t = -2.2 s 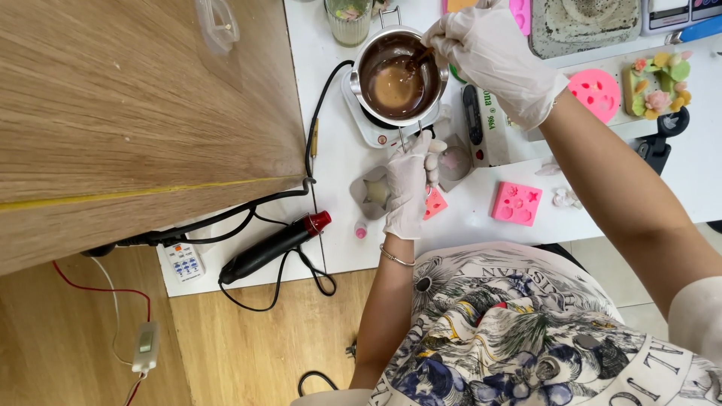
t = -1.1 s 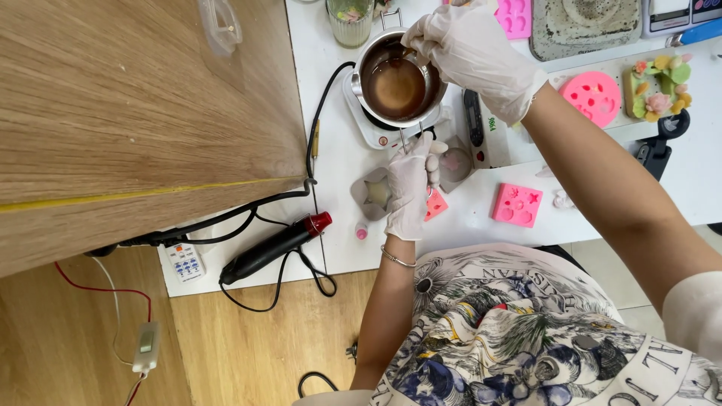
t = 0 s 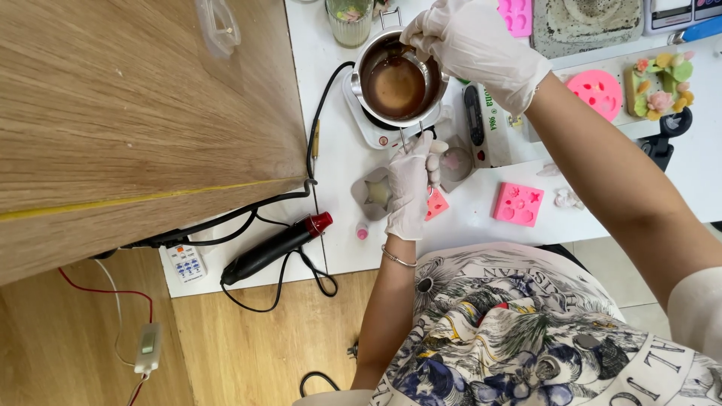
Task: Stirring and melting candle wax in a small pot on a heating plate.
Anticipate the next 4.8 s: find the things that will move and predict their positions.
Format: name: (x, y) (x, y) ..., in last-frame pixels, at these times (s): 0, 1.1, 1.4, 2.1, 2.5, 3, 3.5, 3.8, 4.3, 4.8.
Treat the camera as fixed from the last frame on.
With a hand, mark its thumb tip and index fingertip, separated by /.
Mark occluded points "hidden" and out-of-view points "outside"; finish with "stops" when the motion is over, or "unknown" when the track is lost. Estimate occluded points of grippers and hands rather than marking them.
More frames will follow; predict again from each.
right hand: (429, 44)/(409, 43) (431, 39)/(413, 33) (430, 44)/(414, 41) (433, 41)/(415, 37) (433, 44)/(412, 39) (440, 42)/(428, 46) (435, 31)/(422, 26) (436, 47)/(422, 47) (443, 38)/(424, 40) (431, 37)/(420, 41)

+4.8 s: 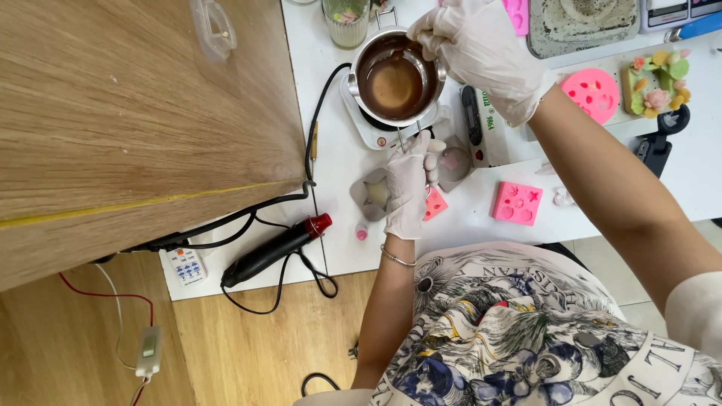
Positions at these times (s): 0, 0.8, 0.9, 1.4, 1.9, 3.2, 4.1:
thin gold stirring spoon: (411, 46) (415, 42) (419, 38) (418, 39) (417, 41) (408, 65) (422, 71)
right hand: (428, 35)/(417, 40) (441, 36)/(425, 32) (446, 33)/(424, 29) (447, 33)/(429, 32) (448, 44)/(425, 37) (427, 63)/(412, 64) (437, 60)/(427, 61)

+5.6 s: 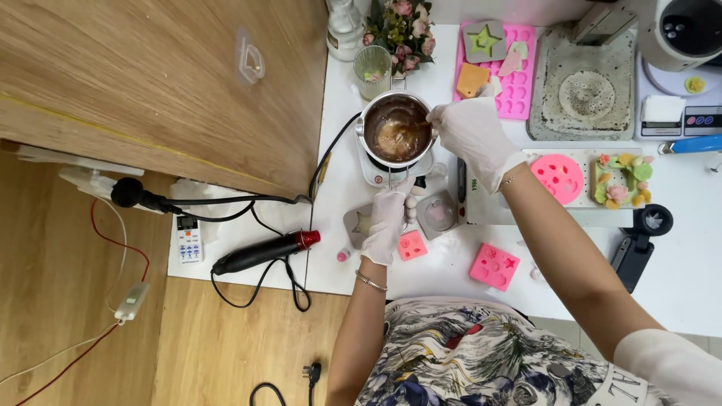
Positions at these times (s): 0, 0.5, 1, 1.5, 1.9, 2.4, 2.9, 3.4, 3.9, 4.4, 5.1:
thin gold stirring spoon: (422, 124) (416, 142) (408, 127) (418, 145) (419, 131) (403, 145) (418, 135) (397, 104) (396, 97) (402, 95) (408, 93)
left hand: (410, 177)/(420, 193) (408, 178)/(419, 194) (408, 178)/(417, 195) (406, 178)/(413, 194) (405, 178)/(415, 194) (403, 179)/(414, 194) (403, 178)/(411, 194) stops
right hand: (441, 122)/(443, 119) (430, 137)/(428, 138) (434, 128)/(440, 95) (435, 147)/(427, 143) (437, 135)/(432, 134) (426, 145)/(409, 141) (437, 136)/(427, 135) (430, 91)/(435, 93) (425, 74)/(434, 76) (426, 30)/(417, 25) (437, 77)/(434, 73)

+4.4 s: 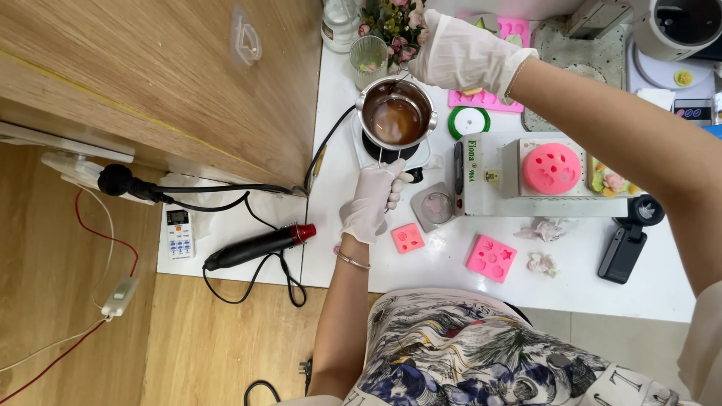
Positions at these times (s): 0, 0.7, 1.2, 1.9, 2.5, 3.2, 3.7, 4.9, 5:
thin gold stirring spoon: (403, 78) (409, 75) (416, 82) (404, 115) (424, 122) (416, 129) (412, 110) (410, 132) (419, 133)
right hand: (428, 10)/(419, 5) (438, 58)/(435, 55) (452, 80)/(456, 80) (423, 116)/(426, 118) (454, 122)/(457, 126) (442, 131)/(447, 134) (438, 121)/(444, 127) (429, 139)/(429, 143) (443, 146)/(447, 151)

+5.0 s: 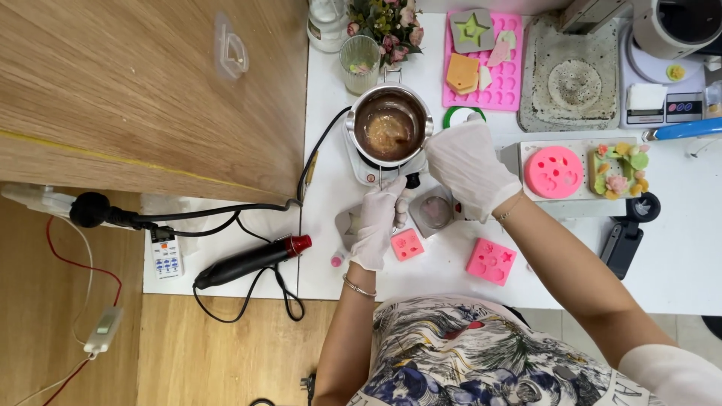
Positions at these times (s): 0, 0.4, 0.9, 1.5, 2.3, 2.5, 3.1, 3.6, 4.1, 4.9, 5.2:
thin gold stirring spoon: (417, 143) (411, 146) (400, 133) (395, 152) (399, 133) (390, 156) (399, 150) (397, 146) (423, 146) (416, 134) (422, 113)
left hand: (401, 177)/(405, 192) (403, 177)/(406, 193) (399, 181)/(403, 197) (397, 195)/(402, 205) (395, 194)/(404, 200) (384, 191)/(397, 187) (396, 195)/(404, 201) (395, 195)/(401, 192) (405, 182)/(410, 197) stops
right hand: (443, 156)/(447, 162) (435, 160)/(441, 164) (417, 162)/(419, 155) (405, 180)/(407, 181) (403, 174)/(403, 177) (399, 184)/(401, 186) (410, 186)/(411, 189) (405, 177)/(405, 177) (434, 152)/(435, 146) (424, 130)/(420, 126) (437, 106)/(434, 102)

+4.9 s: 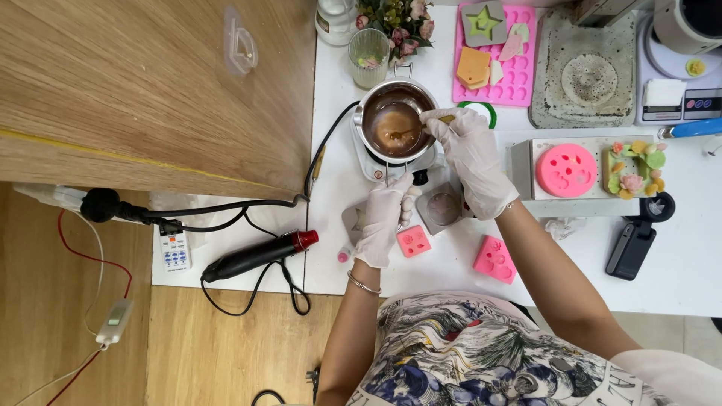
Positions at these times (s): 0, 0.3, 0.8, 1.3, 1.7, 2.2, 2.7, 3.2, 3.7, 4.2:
thin gold stirring spoon: (421, 126) (427, 105) (427, 111) (432, 108) (432, 104) (429, 110) (431, 98) (425, 103) (425, 99) (424, 94)
right hand: (429, 122)/(425, 118) (443, 98)/(440, 94) (438, 102)/(440, 99) (441, 101)/(441, 99) (441, 103)/(435, 96) (444, 106)/(435, 108) (438, 94)/(434, 96) (444, 102)/(432, 99) (442, 96)/(434, 97) (435, 89)/(426, 91)

